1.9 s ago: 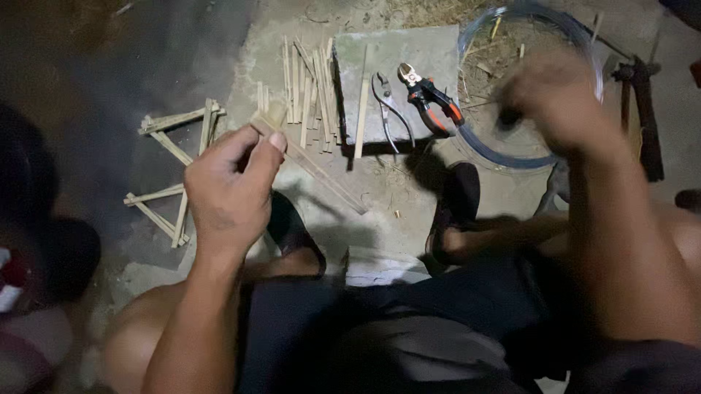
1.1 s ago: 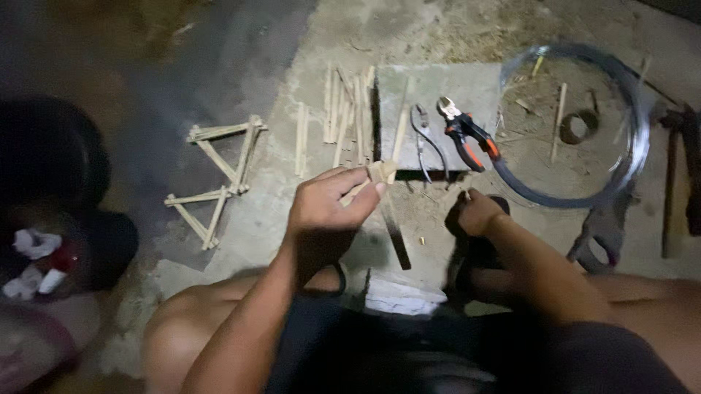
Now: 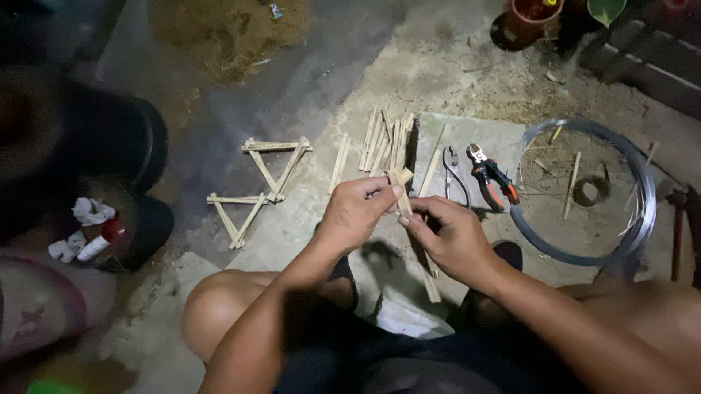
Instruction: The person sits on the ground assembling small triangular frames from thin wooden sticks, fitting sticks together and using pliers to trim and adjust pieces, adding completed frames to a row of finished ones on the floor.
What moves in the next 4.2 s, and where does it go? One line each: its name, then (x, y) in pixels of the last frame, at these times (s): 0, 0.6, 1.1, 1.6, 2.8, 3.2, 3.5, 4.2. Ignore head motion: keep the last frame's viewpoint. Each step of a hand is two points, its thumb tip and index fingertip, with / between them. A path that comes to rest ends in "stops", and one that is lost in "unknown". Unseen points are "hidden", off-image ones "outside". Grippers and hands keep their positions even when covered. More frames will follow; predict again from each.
pair of thin wooden sticks: (409, 213) (412, 219) (420, 234) (415, 236) (401, 266) (415, 247) stops
left hand: (397, 190)/(398, 197) (404, 193)/(402, 202) (413, 204)/(404, 221) (414, 206)/(408, 221) (428, 237)/(423, 230) (423, 220)/(421, 215) (426, 221)/(418, 234) (425, 218)/(424, 232)
right hand: (409, 223)/(410, 211) (427, 215)/(420, 197) (426, 205)/(428, 214) (423, 212)/(426, 227) (436, 229)/(432, 218) (454, 233)/(442, 222) (454, 233)/(442, 221) (451, 240)/(444, 226)

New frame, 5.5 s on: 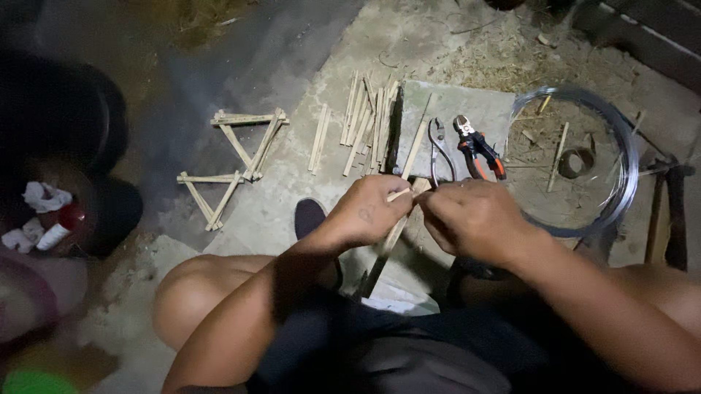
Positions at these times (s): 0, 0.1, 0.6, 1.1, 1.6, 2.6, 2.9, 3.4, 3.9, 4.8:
pair of thin wooden sticks: (396, 230) (398, 228) (395, 231) (396, 235) (398, 236) (387, 211) (385, 207) (366, 184) (372, 202) (376, 206)
orange and black wire cutters: (475, 144) (475, 144) (475, 144) (475, 144) (475, 144) (470, 144) (470, 144) (425, 182) (424, 174) (420, 177)
thin piece of metal wire: hidden hidden hidden (514, 167) (517, 164) (506, 144) (538, 168) (510, 129) (518, 144) (520, 149)
left hand: (409, 195)/(409, 197) (412, 197)/(411, 196) (410, 199)/(408, 198) (411, 206)/(409, 216) (410, 213)/(406, 221) (397, 179)/(392, 169) (402, 180)/(397, 169) (376, 148)/(373, 135) (387, 161)/(381, 157) (389, 166)/(383, 161)
right hand: (432, 220)/(432, 209) (431, 216)/(429, 205) (424, 205)/(418, 184) (430, 205)/(415, 200) (438, 205)/(419, 207) (454, 175)/(464, 153) (458, 170)/(487, 132) (407, 206)/(408, 196) (425, 200)/(433, 147) (428, 202)/(431, 172)

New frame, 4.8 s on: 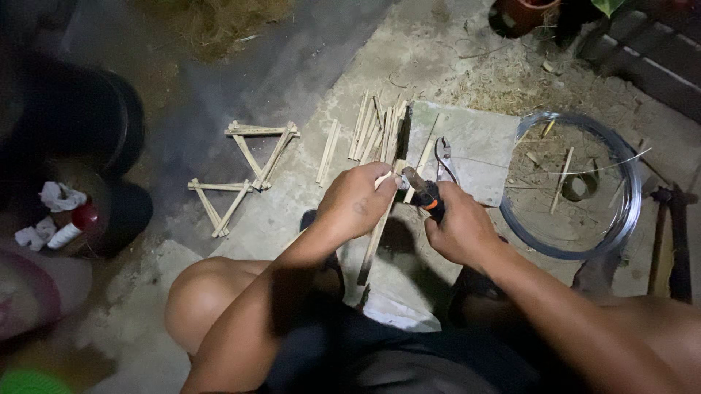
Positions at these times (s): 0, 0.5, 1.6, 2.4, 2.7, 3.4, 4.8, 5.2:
pair of thin wooden sticks: (381, 219) (373, 208) (379, 208) (379, 179) (382, 181) (382, 183) (385, 173) (389, 176)
orange and black wire cutters: (425, 193) (448, 172) (497, 176) stops
gray metal pliers: (445, 161) hidden (448, 170) (420, 196) (418, 200) (415, 202) (430, 210) (424, 211)
left hand: (395, 181)/(389, 176) (387, 175)/(382, 171) (392, 184)/(389, 173) (383, 176)/(379, 173) (385, 179)/(379, 180) (380, 187)/(378, 185) (383, 176)/(384, 160) (385, 182)/(390, 165)
right hand: (433, 218)/(436, 189) (438, 195)/(432, 179) (442, 183)/(463, 172) (441, 236)/(424, 179) (436, 237)/(416, 176) (435, 237)/(418, 180) (422, 235)/(408, 236) (426, 239)/(404, 224)

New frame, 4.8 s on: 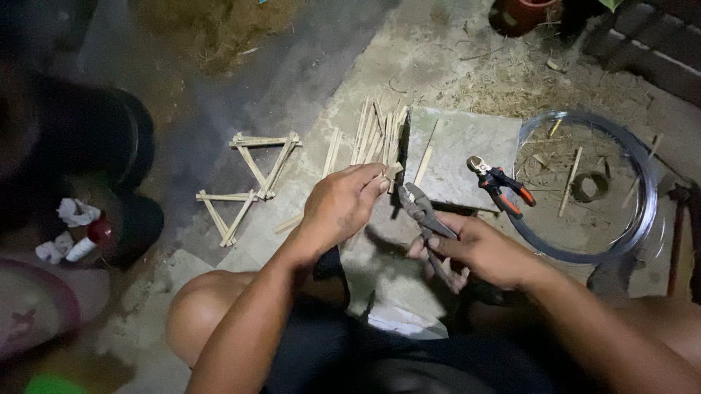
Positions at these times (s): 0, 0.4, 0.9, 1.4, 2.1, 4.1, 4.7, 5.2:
pair of thin wooden sticks: (383, 182) (386, 185) (386, 190) (387, 191) (377, 194) (416, 186) (399, 202) (396, 201)
gray metal pliers: (426, 220) (420, 220) (420, 219) (419, 216) (410, 200) (466, 171) (447, 180) (433, 206)
left hand: (381, 185)/(383, 169) (383, 192)/(387, 174) (382, 195)/(389, 183) (381, 196)/(391, 182) (372, 192)/(375, 190) unknown
right hand: (424, 243)/(410, 244) (427, 247)/(406, 231) (427, 244)/(414, 244) (423, 242)/(421, 245) (445, 222)/(423, 184) (433, 201)/(434, 185) (434, 201)/(421, 192) (415, 237)/(415, 218)

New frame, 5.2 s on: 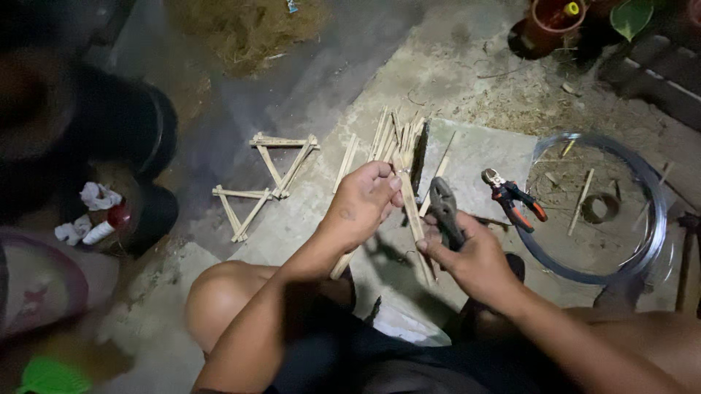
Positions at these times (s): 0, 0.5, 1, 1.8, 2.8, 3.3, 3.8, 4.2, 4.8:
pair of thin wooden sticks: (410, 206) (412, 200) (402, 207) (404, 221) (401, 198) (403, 205) (407, 205) (401, 207) (397, 208)
gray metal pliers: (446, 213) (446, 218) (446, 231) (443, 231) (427, 214) (435, 234) (435, 227) (434, 227) (435, 234)
left hand: (397, 179)/(403, 179) (410, 184)/(412, 181) (406, 200)/(397, 196) (408, 211)/(419, 200) (396, 205)/(400, 193) (401, 198)/(407, 171) (400, 201)/(410, 177) (400, 201)/(408, 178) (396, 197)/(398, 176)
right hand: (427, 243)/(427, 224) (433, 239)/(430, 227) (462, 251)/(433, 241) (454, 250)/(420, 248) (457, 239)/(448, 214) (453, 246)/(413, 238) (445, 243)/(412, 237) (436, 242)/(416, 244) (443, 253)/(418, 236)

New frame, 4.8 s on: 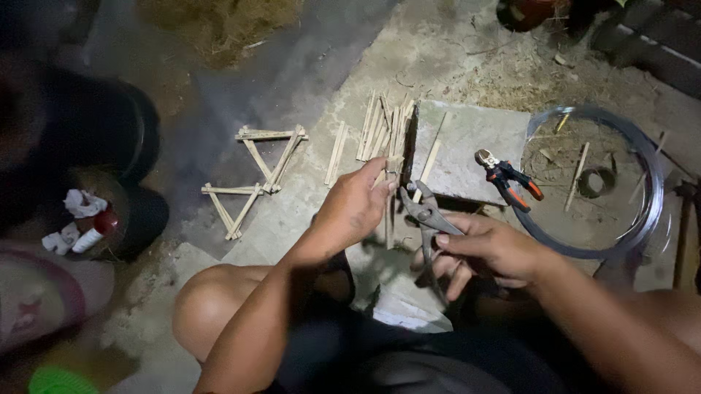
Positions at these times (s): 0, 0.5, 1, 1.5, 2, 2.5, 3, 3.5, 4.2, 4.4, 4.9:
pair of thin wooden sticks: (390, 197) (395, 210) (392, 210) (393, 209) (392, 201) (397, 191) (399, 192) (394, 197) (384, 197) (394, 205) (397, 194)
gray metal pliers: (430, 220) (430, 213) (432, 210) (435, 212) (428, 205) (431, 221) (435, 220) (435, 214) (464, 161) (456, 168) (463, 173)
left hand: (388, 186)/(389, 163) (398, 194)/(402, 187) (396, 193)/(401, 178) (399, 196)/(403, 182) (395, 195)/(402, 177) (395, 191)/(405, 167) (396, 193)/(407, 169) (396, 192)/(406, 169) (386, 173)/(386, 172) (394, 185)/(396, 181) (385, 174)/(393, 186)
right hand: (440, 239)/(414, 223) (438, 236)/(421, 223) (439, 234)/(422, 210) (441, 235)/(434, 242) (453, 236)/(437, 193) (463, 265)/(414, 214) (466, 254)/(421, 218) (445, 242)/(423, 230) (460, 178)/(469, 156) (448, 173)/(466, 150) (489, 177)/(510, 163)

